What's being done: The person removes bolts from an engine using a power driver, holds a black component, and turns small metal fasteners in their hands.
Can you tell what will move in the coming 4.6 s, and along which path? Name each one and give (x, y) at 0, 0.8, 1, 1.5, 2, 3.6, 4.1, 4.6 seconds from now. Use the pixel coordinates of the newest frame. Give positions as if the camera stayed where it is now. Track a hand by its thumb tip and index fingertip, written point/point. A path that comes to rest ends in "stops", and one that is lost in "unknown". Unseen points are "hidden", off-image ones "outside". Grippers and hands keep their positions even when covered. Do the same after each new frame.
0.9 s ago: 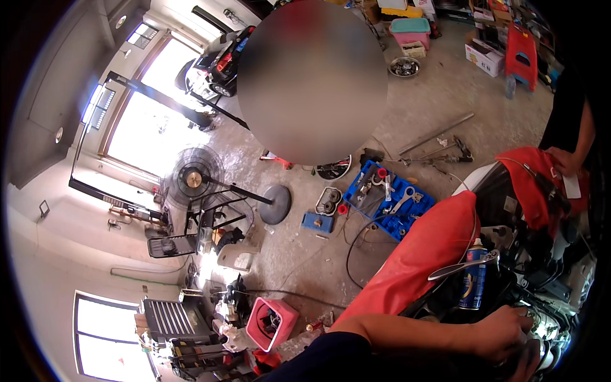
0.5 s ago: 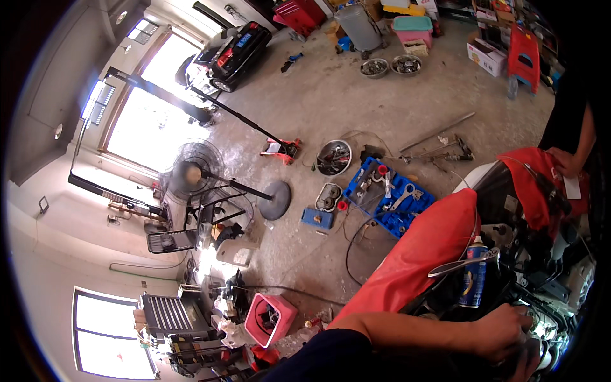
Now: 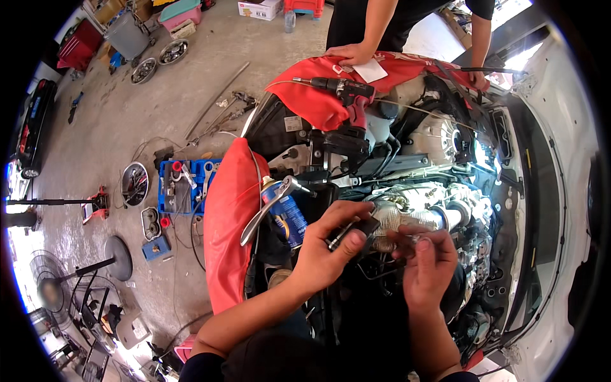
black rounded engine component: (361, 229) (330, 228) (330, 229) (329, 219) (373, 179) (394, 36) (393, 29) outside
chrome ratchet wrench: (266, 209) (266, 209) (266, 209) (266, 209) (266, 209) (272, 197) stops
left hand: (367, 237)/(370, 210) (286, 195)/(348, 190) (289, 195)/(349, 192) (286, 194)/(348, 190) (339, 131)/(393, 156) (298, 194)/(294, 172) stops
right hand: (417, 238)/(414, 237) (365, 244)/(372, 232) (361, 241)/(367, 229) (355, 248)/(356, 215) (368, 211)/(374, 143) (389, 47)/(401, 43) (382, 39)/(398, 35) (370, 0)/(386, 4)

